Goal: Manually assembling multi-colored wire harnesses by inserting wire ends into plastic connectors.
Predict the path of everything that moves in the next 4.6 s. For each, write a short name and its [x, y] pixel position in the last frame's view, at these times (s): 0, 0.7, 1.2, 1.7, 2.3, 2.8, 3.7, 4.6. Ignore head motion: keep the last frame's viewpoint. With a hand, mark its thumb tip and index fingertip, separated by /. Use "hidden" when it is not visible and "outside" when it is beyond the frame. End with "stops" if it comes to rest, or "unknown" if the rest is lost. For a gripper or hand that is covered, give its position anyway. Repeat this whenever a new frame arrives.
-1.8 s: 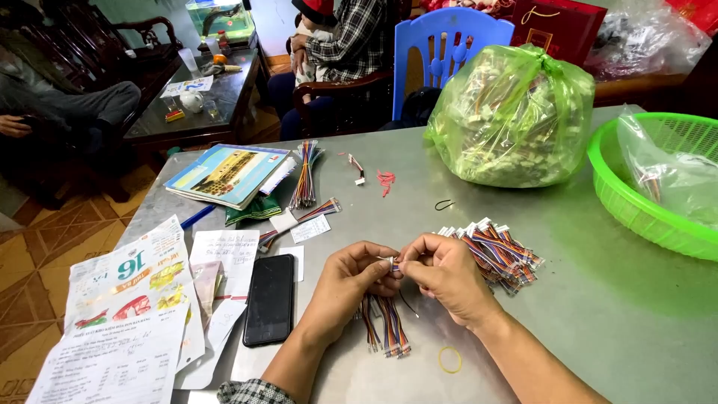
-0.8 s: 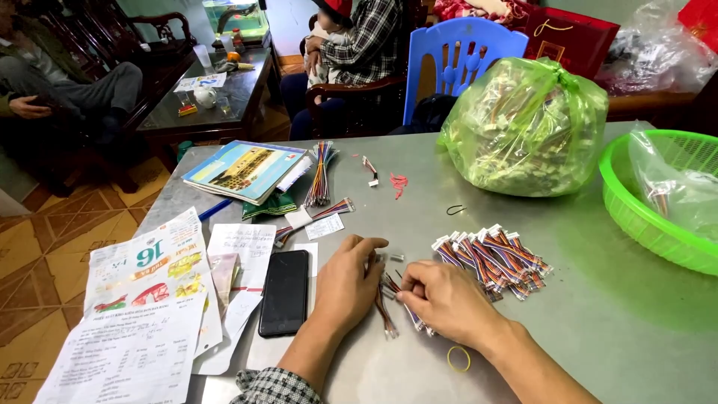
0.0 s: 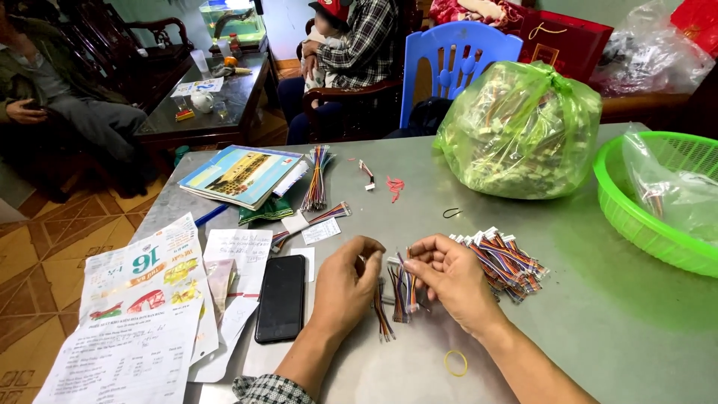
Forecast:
bunch of multicolored wires: [408, 281] [406, 252] [412, 249] [414, 250] [419, 253] [434, 248] [424, 249] [422, 253]
left hand: [378, 255]/[382, 256] [403, 266]/[401, 278] [407, 269]/[401, 284] [407, 274]/[398, 289] [412, 276]/[399, 292] [377, 252]/[383, 252] [397, 268]/[396, 267] [392, 257]/[393, 246]
right hand: [406, 264]/[408, 256] [421, 239]/[419, 236] [405, 260]/[414, 267] [406, 260]/[406, 261] [407, 255]/[413, 261] [429, 235]/[429, 243] [415, 256]/[415, 258] [408, 263]/[411, 262]

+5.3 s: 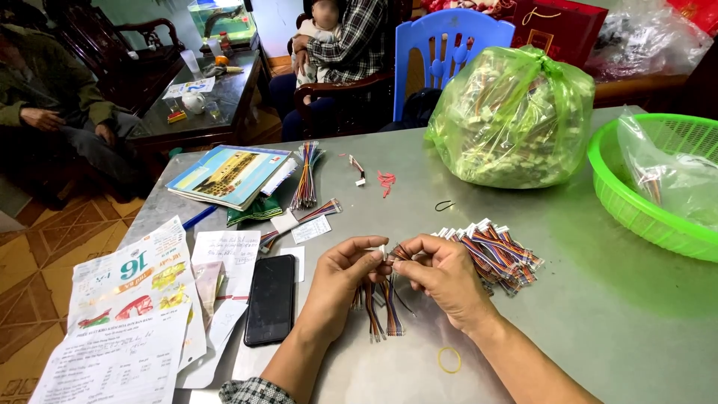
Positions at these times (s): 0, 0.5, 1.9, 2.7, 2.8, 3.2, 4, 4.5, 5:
left hand: [381, 253]/[386, 241] [383, 254]/[386, 247] [388, 254]/[389, 261] [388, 263]/[397, 247] [389, 264]/[397, 249] [391, 257]/[393, 263] [392, 266]/[397, 249] [392, 267]/[398, 249] [390, 255]/[392, 260]
right hand: [393, 264]/[397, 261] [392, 265]/[396, 264] [392, 264]/[401, 267] [403, 266]/[408, 265] [401, 267]/[408, 266] [395, 271]/[407, 270] [404, 267]/[414, 264] [400, 267]/[407, 266] [393, 268]/[402, 268]

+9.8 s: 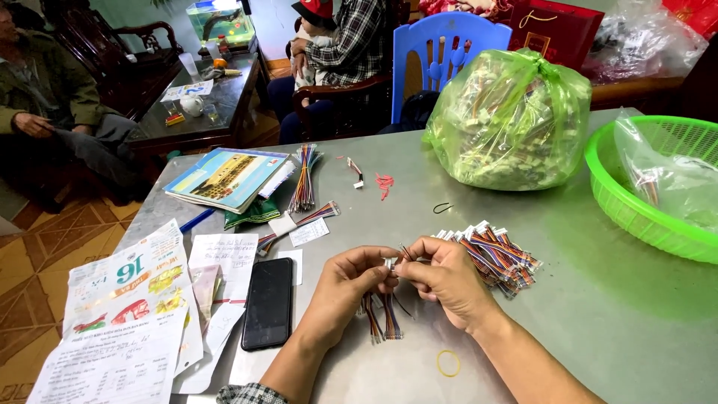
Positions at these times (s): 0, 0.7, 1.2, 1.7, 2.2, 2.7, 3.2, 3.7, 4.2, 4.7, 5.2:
left hand: [387, 269]/[399, 256] [387, 259]/[389, 267] [387, 268]/[398, 255] [387, 267]/[397, 257] [386, 265]/[394, 260] [387, 257]/[389, 266] [387, 265]/[397, 257] stops

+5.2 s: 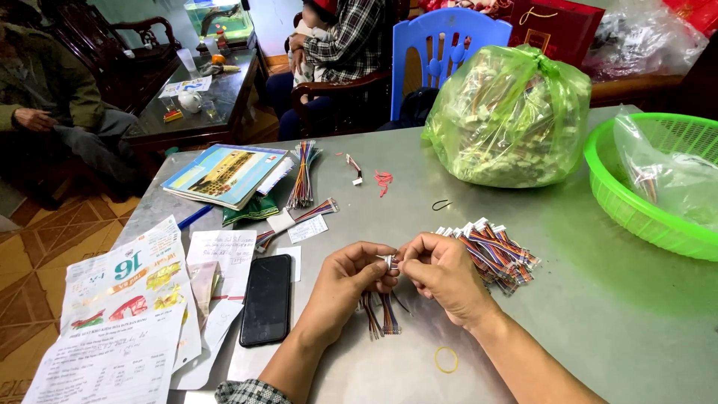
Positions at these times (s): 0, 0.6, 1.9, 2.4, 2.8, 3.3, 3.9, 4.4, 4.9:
bunch of multicolored wires: hidden hidden [383, 267] [375, 230] [403, 240] [408, 252] [420, 254] [412, 243] [406, 247]
small white plastic connector: hidden hidden [373, 286] [373, 286] hidden hidden hidden hidden [372, 253]
left hand: [387, 263]/[394, 255] [386, 263]/[398, 258] [353, 264]/[351, 261] [356, 241]/[351, 239] [392, 267]/[384, 257] [384, 260]/[379, 255] [375, 294]/[377, 284] [374, 267]/[370, 270] [377, 255]/[377, 246]
right hand: [404, 267]/[407, 270] [395, 263]/[402, 267] [391, 277]/[399, 283] [379, 269]/[385, 265] [391, 250]/[404, 268] [402, 241]/[401, 254] [409, 237]/[412, 247] [406, 250]/[407, 251] [399, 259]/[405, 258]

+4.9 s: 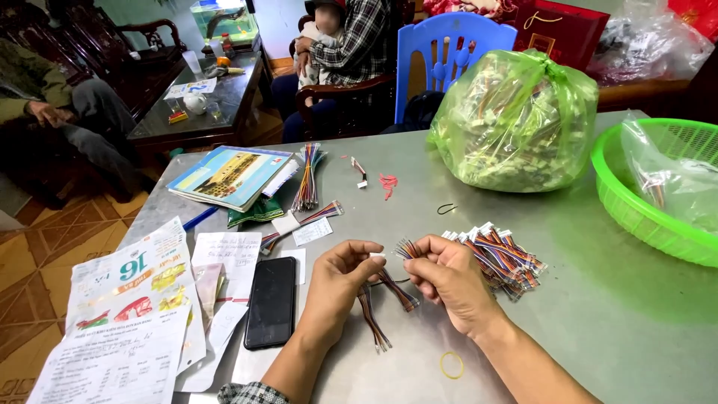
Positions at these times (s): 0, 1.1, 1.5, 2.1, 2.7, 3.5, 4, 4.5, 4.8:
bunch of multicolored wires: [411, 251] [402, 259] [402, 259] [399, 262] [400, 262] [400, 260] [397, 259] [405, 256] [408, 255]
small white plastic connector: [377, 257] [385, 255] [385, 256] [384, 258] [387, 264] stops
left hand: [382, 259]/[382, 250] [383, 259]/[391, 246] [385, 259]/[393, 249] [385, 260]/[393, 250] [382, 257]/[388, 265] [383, 264]/[393, 251] [384, 265]/[392, 259] [390, 262]/[394, 265] [392, 269]/[396, 255]
right hand: [404, 263]/[409, 262] [397, 270]/[402, 270] [397, 271]/[403, 269] [398, 272]/[400, 272] [395, 274]/[400, 273] [394, 270]/[401, 272] [396, 266]/[400, 271] [396, 266]/[404, 267] [401, 266]/[406, 267]

